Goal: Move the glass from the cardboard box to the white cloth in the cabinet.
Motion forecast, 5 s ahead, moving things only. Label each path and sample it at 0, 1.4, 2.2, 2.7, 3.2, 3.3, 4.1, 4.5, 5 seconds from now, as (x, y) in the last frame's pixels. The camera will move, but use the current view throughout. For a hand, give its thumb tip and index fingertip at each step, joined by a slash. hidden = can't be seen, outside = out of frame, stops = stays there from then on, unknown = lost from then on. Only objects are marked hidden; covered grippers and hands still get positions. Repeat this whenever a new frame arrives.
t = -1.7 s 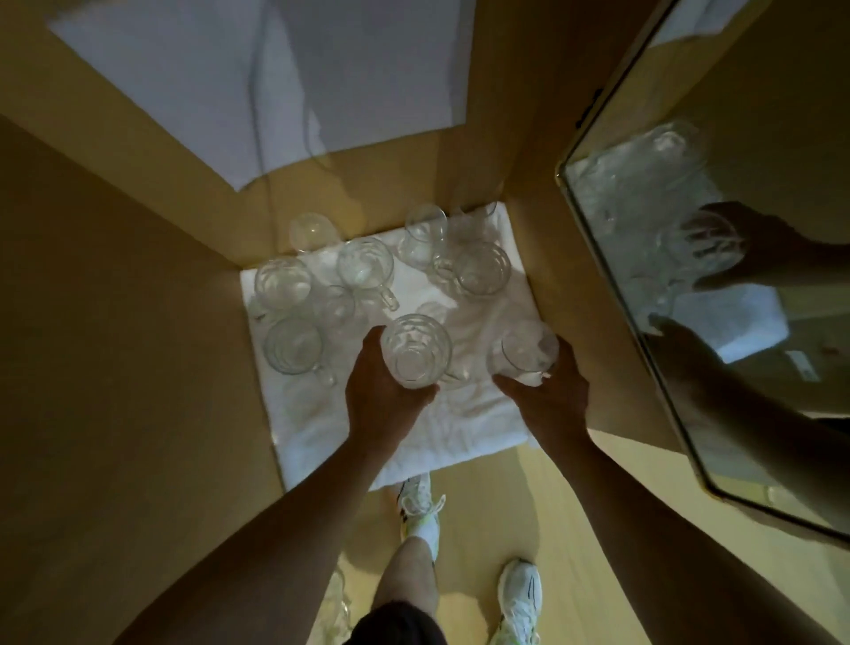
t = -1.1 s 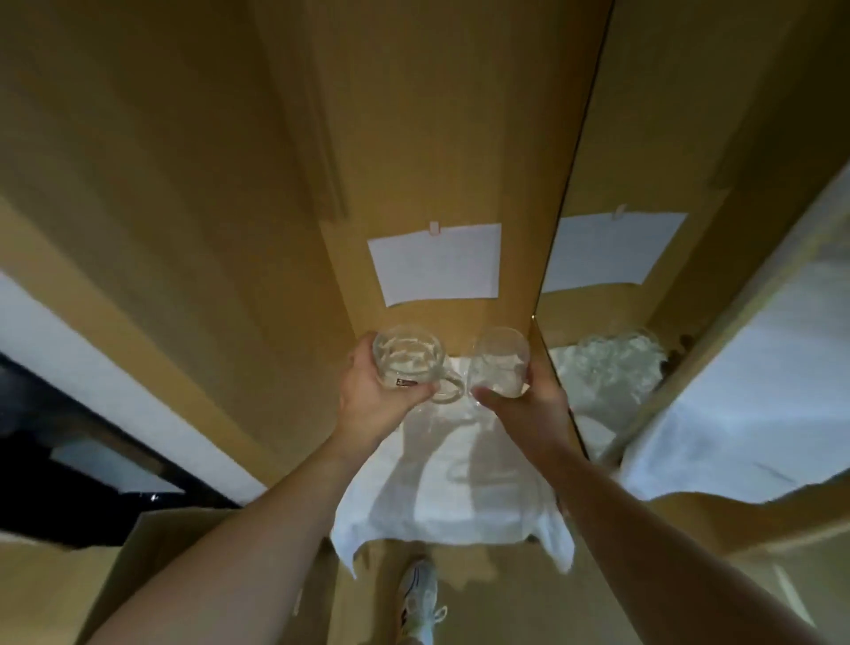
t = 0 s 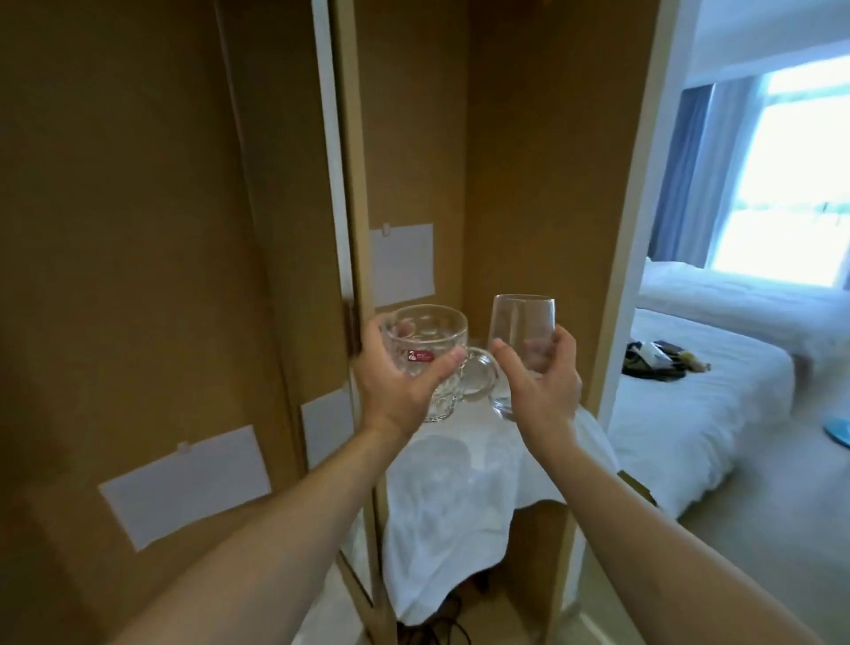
glass mug with red sticker: (428, 359) (425, 403) (404, 435) (397, 411) (386, 418) (383, 414) (371, 405) stops
tall clear glass: (521, 352) (480, 388) (442, 405) (442, 406) (434, 395) (432, 390) (389, 386) (397, 376) (399, 380)
left hand: (461, 348)/(408, 314) (449, 384)/(403, 386) (445, 439)/(384, 429) (417, 388)/(381, 386) (410, 396)/(375, 395) (410, 387)/(372, 396) (383, 400)/(345, 385) (388, 390)/(348, 383) (434, 411)/(397, 392)
right hand: (496, 341)/(540, 324) (466, 375)/(484, 359) (445, 427)/(454, 384) (446, 428)/(454, 386) (440, 414)/(444, 377) (438, 407)/(438, 368) (401, 394)/(380, 359) (409, 389)/(396, 347) (442, 412)/(422, 383)

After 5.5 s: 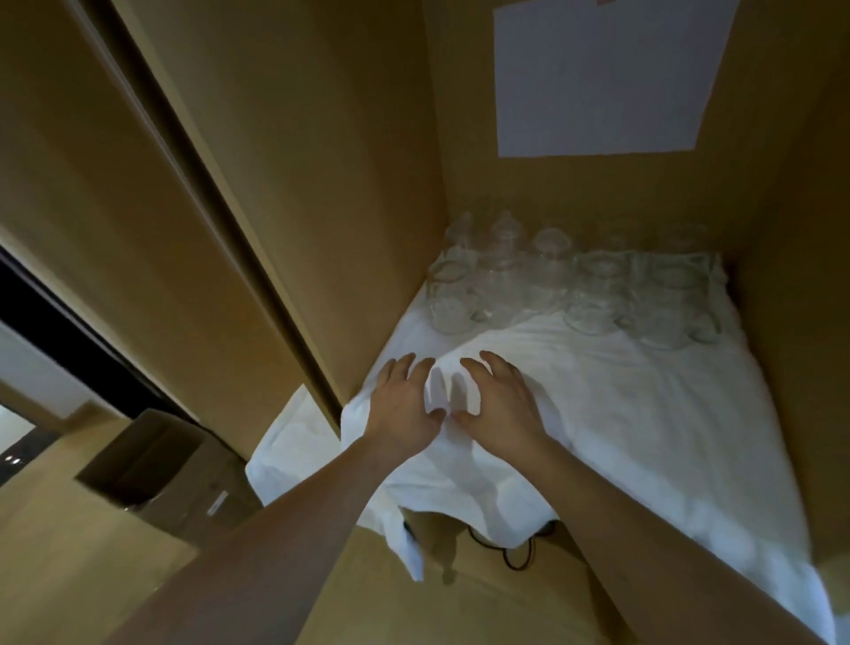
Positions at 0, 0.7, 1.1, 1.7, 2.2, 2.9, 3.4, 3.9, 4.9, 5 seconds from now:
dimpled glass mug: hidden hidden (326, 386) (326, 386) (326, 386) (324, 392) (304, 378) (248, 291) (5, 234) outside
tall clear glass: hidden hidden hidden (347, 379) (347, 379) (343, 386) (337, 377) (295, 298) (28, 266) (12, 289)
left hand: (446, 407)/(428, 355) (284, 458)/(281, 410) (186, 459)/(183, 419) (220, 382)/(214, 361) (280, 379)/(275, 365) (314, 398)/(317, 366) (294, 382)/(293, 358) (233, 299)/(219, 277) outside outside
right hand: (452, 405)/(466, 355) (298, 477)/(325, 424) (205, 485)/(237, 439) (243, 397)/(270, 375) (307, 378)/(335, 361) (344, 389)/(345, 367) (320, 379)/(339, 358) (264, 299)/(288, 283) outside outside

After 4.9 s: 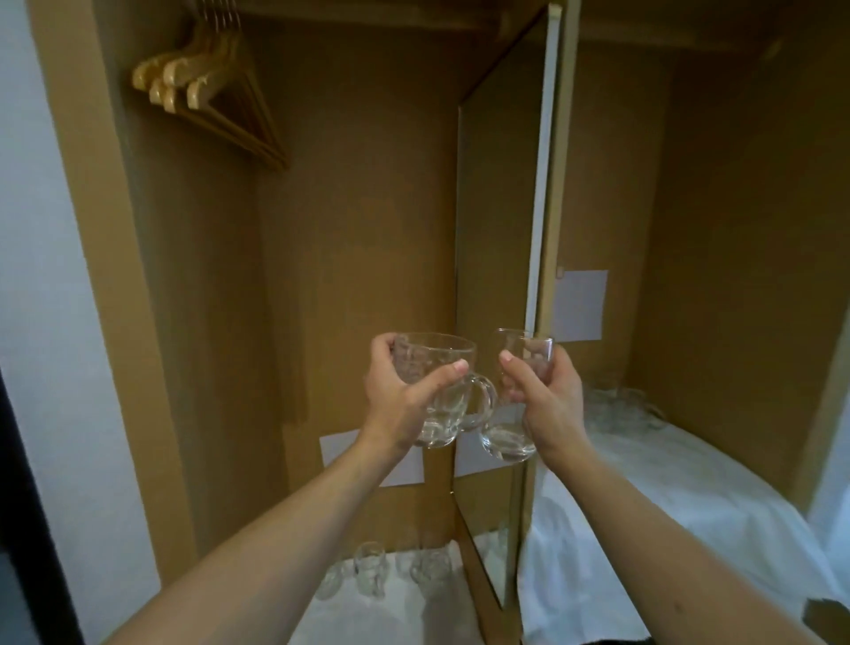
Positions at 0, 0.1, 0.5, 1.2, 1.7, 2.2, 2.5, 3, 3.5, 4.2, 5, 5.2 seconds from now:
dimpled glass mug: (434, 387) (479, 386) (650, 420) (639, 456) (607, 448) (599, 469) (600, 462) (613, 465) (594, 446) (591, 433) (580, 434) (580, 434)
tall clear glass: (515, 396) (564, 400) (768, 443) (732, 466) (666, 439) (661, 462) (659, 459) (662, 469) (678, 445) (622, 418) stops
left hand: (464, 369)/(416, 341) (520, 367)/(462, 339) (722, 401)/(642, 369) (689, 437)/(620, 414) (645, 448)/(591, 424) (629, 487)/(588, 447) (644, 468)/(597, 443) (654, 455)/(616, 436) (631, 435)/(591, 413) (614, 426)/(584, 400) (646, 457)/(617, 437) (645, 490)/(612, 469)
right hand: (500, 356)/(514, 348) (550, 357)/(563, 353) (765, 396)/(771, 393) (716, 431)/(734, 428) (653, 438)/(672, 420) (651, 473)/(671, 449) (658, 467)/(673, 446) (671, 471)/(679, 440) (678, 442)/(688, 417) (622, 415)/(625, 394) (669, 464)/(658, 434) (667, 490)/(648, 459)

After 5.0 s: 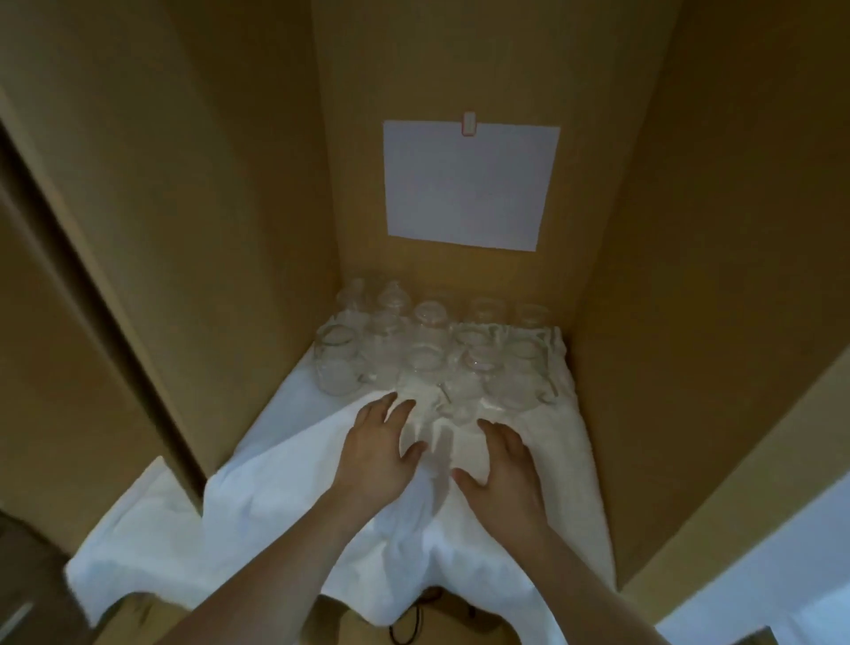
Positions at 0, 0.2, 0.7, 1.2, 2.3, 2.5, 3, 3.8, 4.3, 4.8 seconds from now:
dimpled glass mug: hidden hidden (210, 422) (210, 422) (210, 422) (210, 422) (210, 422) (207, 424) (163, 393) (93, 271)
tall clear glass: hidden hidden hidden hidden (236, 406) (236, 406) (236, 406) (235, 405) (200, 366) (117, 262)
left hand: (423, 443)/(408, 402) (371, 488)/(353, 445) (229, 559)/(215, 504) outside (49, 424)/(51, 408) (77, 413)/(78, 398) (155, 412)/(153, 398) (191, 439)/(185, 439) (151, 406)/(142, 411) (57, 261)/(63, 276)
right hand: (455, 464)/(484, 416) (413, 499)/(434, 445) (267, 561)/(294, 500) outside/(27, 577) (87, 446)/(128, 430) (128, 420)/(162, 410) (189, 404)/(218, 398) (221, 411)/(245, 398) (185, 374)/(213, 360) (102, 243)/(139, 238)

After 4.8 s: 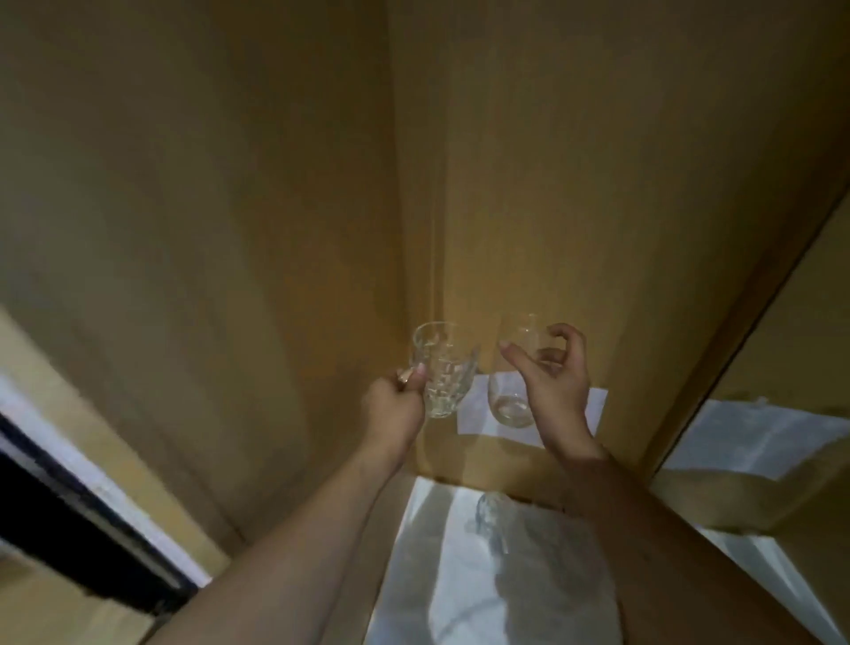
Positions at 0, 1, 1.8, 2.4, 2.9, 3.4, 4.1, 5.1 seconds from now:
dimpled glass mug: (442, 368) outside hidden outside outside outside outside outside
tall clear glass: (518, 370) hidden hidden outside outside outside outside outside

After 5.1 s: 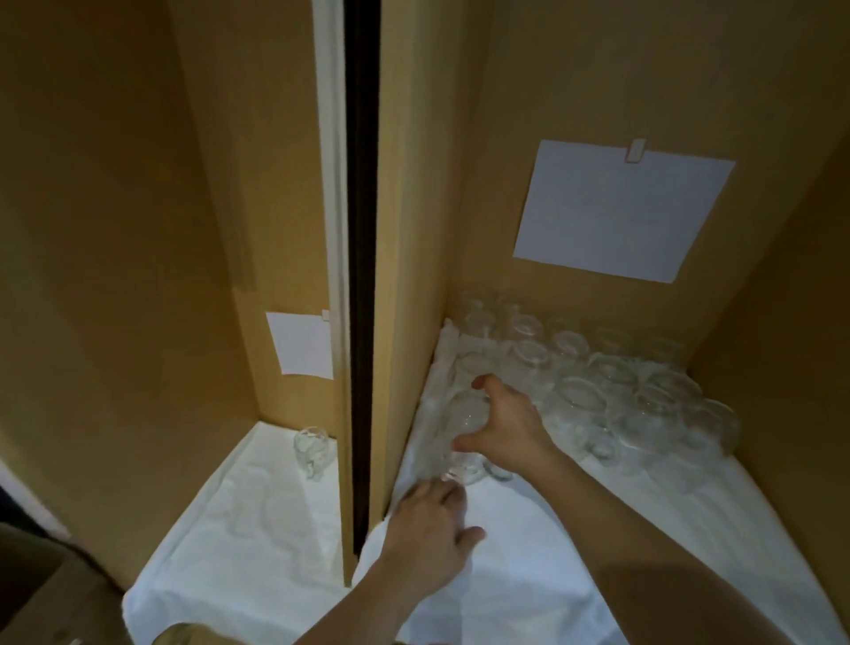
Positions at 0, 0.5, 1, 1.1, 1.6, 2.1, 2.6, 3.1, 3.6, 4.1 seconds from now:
dimpled glass mug with red sticker: (313, 450) (313, 450) (313, 450) (313, 450) (313, 450) (313, 450) (313, 450) (313, 450) (316, 450) (286, 430)
tall clear glass: hidden (354, 450) (354, 450) (354, 450) (354, 450) (354, 450) (354, 450) (354, 450) (352, 450) (339, 432)
left hand: (484, 524)/(461, 486) (474, 521)/(460, 480) (435, 626)/(433, 565) outside/(389, 591) outside/(199, 607) (112, 485)/(128, 450) (186, 454)/(194, 433) (273, 444)/(272, 430) (308, 461)/(311, 429) (285, 444)/(282, 412)
right hand: (448, 447)/(471, 383) (457, 482)/(503, 417) outside/(499, 613) outside outside (135, 539)/(198, 502) (210, 488)/(256, 473) (310, 443)/(340, 438) (344, 451)/(359, 424) (323, 433)/(345, 416)

